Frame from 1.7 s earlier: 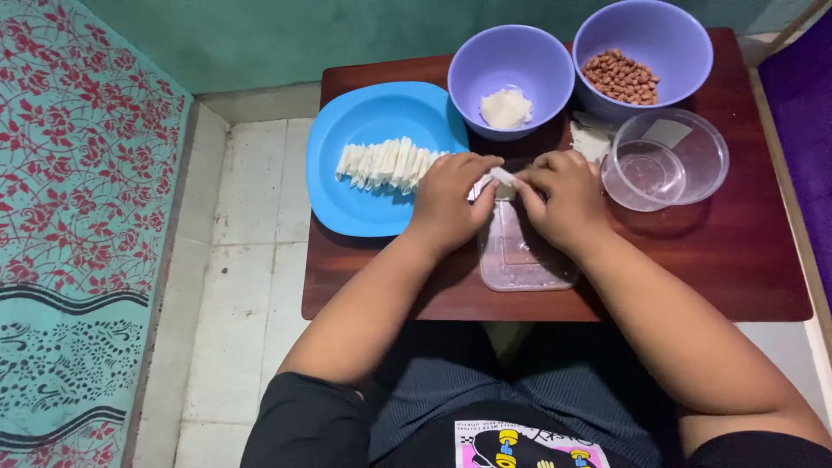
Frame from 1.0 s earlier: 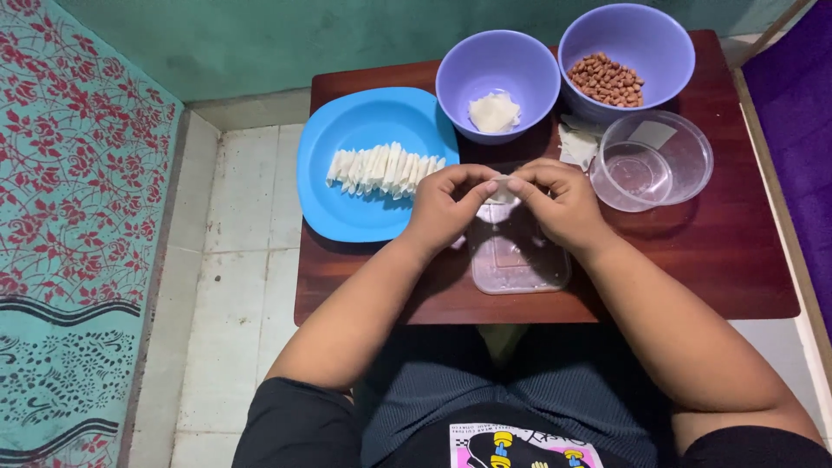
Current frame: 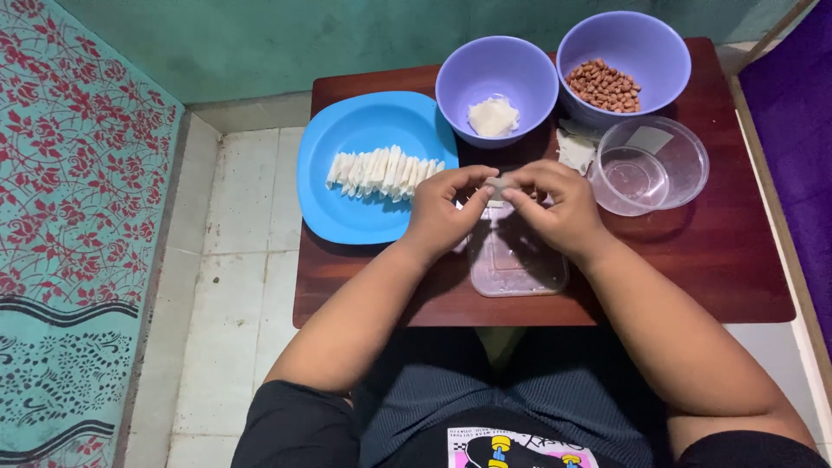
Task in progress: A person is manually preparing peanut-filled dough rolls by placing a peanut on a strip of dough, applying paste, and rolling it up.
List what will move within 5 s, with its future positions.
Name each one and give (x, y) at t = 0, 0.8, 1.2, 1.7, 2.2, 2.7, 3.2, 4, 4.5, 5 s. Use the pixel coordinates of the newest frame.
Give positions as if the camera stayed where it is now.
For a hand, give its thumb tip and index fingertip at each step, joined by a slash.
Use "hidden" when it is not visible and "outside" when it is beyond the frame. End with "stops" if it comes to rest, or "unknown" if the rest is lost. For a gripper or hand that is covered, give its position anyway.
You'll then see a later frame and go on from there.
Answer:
stack of white dough squares: (493, 117) (493, 117) (493, 117) (490, 122) (488, 121) (509, 118) (493, 189) (490, 188) (493, 203) (493, 203)
left hand: (490, 191)/(493, 173) (477, 174)/(479, 152) (476, 172)/(476, 147) (467, 168)/(468, 143) (463, 166)/(464, 143) (461, 164)/(460, 140) (478, 182)/(479, 165) (480, 207)/(481, 199) (473, 206)/(480, 201) (478, 181)/(493, 162)
right hand: (507, 194)/(505, 181) (505, 186)/(508, 168) (515, 133)/(510, 111) (499, 130)/(496, 108) (498, 127)/(496, 108) (514, 131)/(528, 104) (497, 198)/(501, 167) (497, 197)/(504, 194) (546, 179)/(537, 171) (513, 189)/(512, 185)

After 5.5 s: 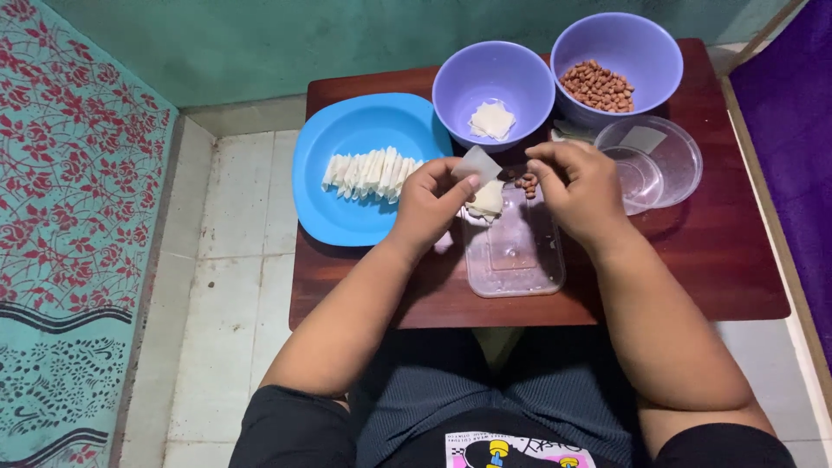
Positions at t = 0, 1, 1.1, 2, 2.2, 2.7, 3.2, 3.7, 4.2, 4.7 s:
thin white dough wrapper: (476, 166) (481, 174) (485, 176) (483, 178) (484, 179) (479, 177) (487, 184) stops
left hand: (475, 181)/(473, 168) (478, 186)/(479, 180) (480, 189)/(481, 182) (482, 197)/(485, 184) (484, 197)/(486, 188) (479, 195)/(482, 182) (483, 202)/(484, 183) (478, 191)/(484, 188) (481, 195)/(484, 185) (482, 199)/(488, 189)
right hand: (527, 163)/(528, 154) (504, 187)/(508, 183) (498, 196)/(499, 189) (494, 191)/(494, 192) (495, 191)/(495, 192) (491, 199)/(493, 191) (497, 196)/(495, 194) stops

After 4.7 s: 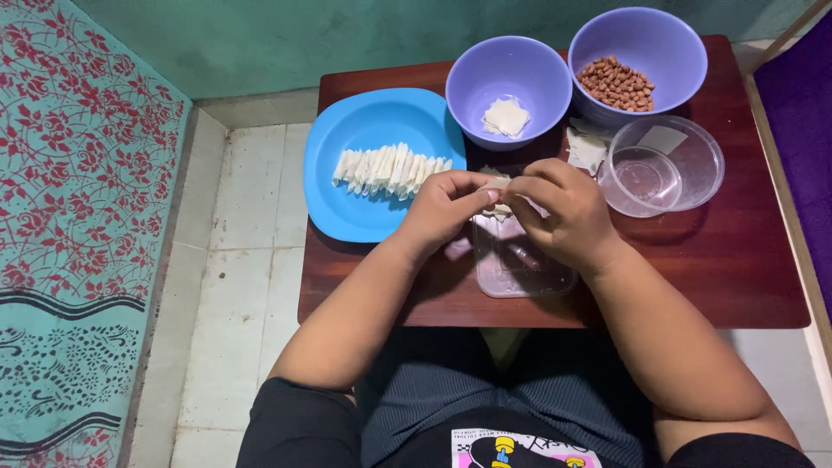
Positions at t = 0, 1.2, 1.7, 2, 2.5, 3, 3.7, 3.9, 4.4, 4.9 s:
left hand: (494, 195)/(501, 186) (495, 191)/(496, 181) (494, 196)/(496, 177) (494, 190)/(495, 176) (502, 184)/(498, 176) (499, 179)/(493, 172) (495, 178)/(492, 172) (497, 184)/(493, 173) (498, 181)/(500, 173) (491, 184)/(499, 177)
right hand: (510, 190)/(509, 188) (513, 179)/(509, 187) (512, 180)/(510, 185) (514, 180)/(508, 184) (506, 187)/(505, 182) (500, 187)/(500, 176) (499, 185)/(501, 174) (501, 183)/(502, 176) (511, 184)/(511, 184) (615, 146)/(645, 157)

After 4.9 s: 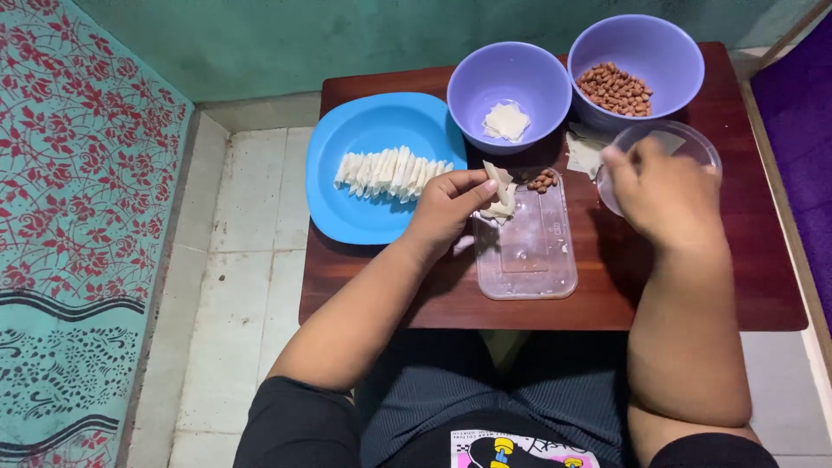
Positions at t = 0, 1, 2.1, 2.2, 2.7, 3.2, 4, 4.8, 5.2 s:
left hand: (490, 188)/(498, 182) (488, 179)/(492, 174) (485, 182)/(492, 178) (486, 182)/(493, 179) (488, 181)/(491, 177) (494, 180)/(495, 175) (495, 183)/(497, 176) (489, 180)/(491, 175) (486, 186)/(485, 170)
right hand: (613, 151)/(642, 163) (516, 209)/(508, 170) (601, 162)/(624, 184) (606, 145)/(628, 166) (508, 208)/(503, 169) (505, 198)/(510, 160) (507, 191)/(507, 178) (502, 190)/(504, 180) (499, 187)/(501, 182)

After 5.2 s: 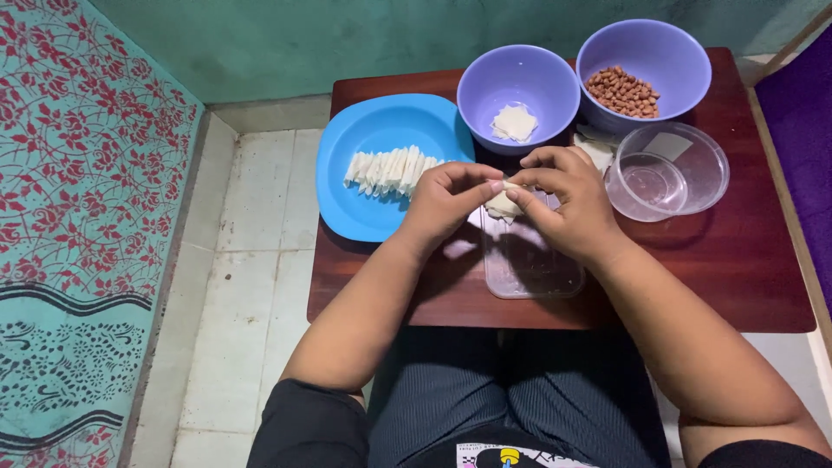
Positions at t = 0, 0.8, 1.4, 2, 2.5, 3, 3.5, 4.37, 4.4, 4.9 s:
thin white dough wrapper: (506, 185) (502, 206) (442, 162) hidden hidden hidden hidden hidden hidden hidden
left hand: (498, 189)/(497, 174) (492, 213)/(495, 199) (429, 178)/(436, 165) (399, 172)/(400, 166) (396, 174)/(400, 170) (478, 176)/(480, 164) (497, 190)/(500, 178) (493, 180)/(496, 171) (491, 178)/(495, 169) (499, 193)/(498, 183)
right hand: (510, 191)/(512, 186) (503, 208)/(507, 203) (496, 202)/(517, 185) (495, 199)/(509, 182) (529, 190)/(520, 181) (515, 211)/(520, 198) (518, 213)/(521, 209) (525, 204)/(522, 207) (523, 209)/(520, 211) (523, 200)/(521, 190)

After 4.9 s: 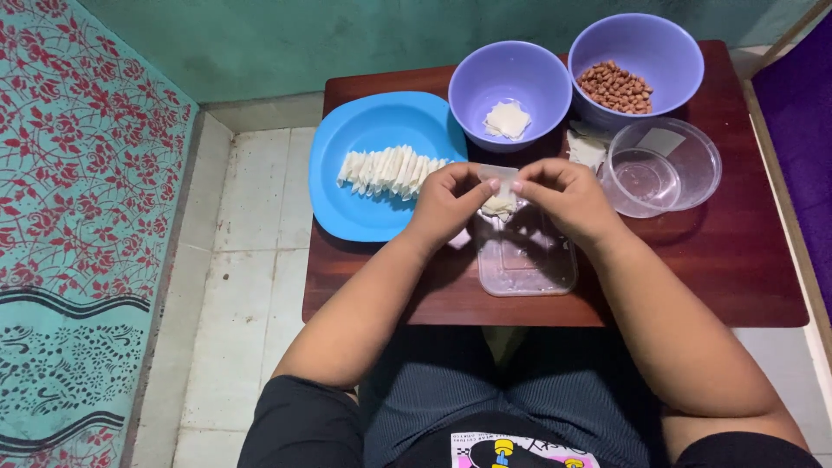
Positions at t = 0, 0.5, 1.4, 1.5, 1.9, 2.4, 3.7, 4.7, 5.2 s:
right hand: (515, 192)/(514, 182) (535, 172)/(538, 155) (540, 185)/(538, 180) (545, 183)/(540, 178) (569, 167)/(559, 149) (537, 186)/(537, 181) (510, 189)/(509, 188) (510, 194)/(509, 187) (512, 186)/(512, 194)

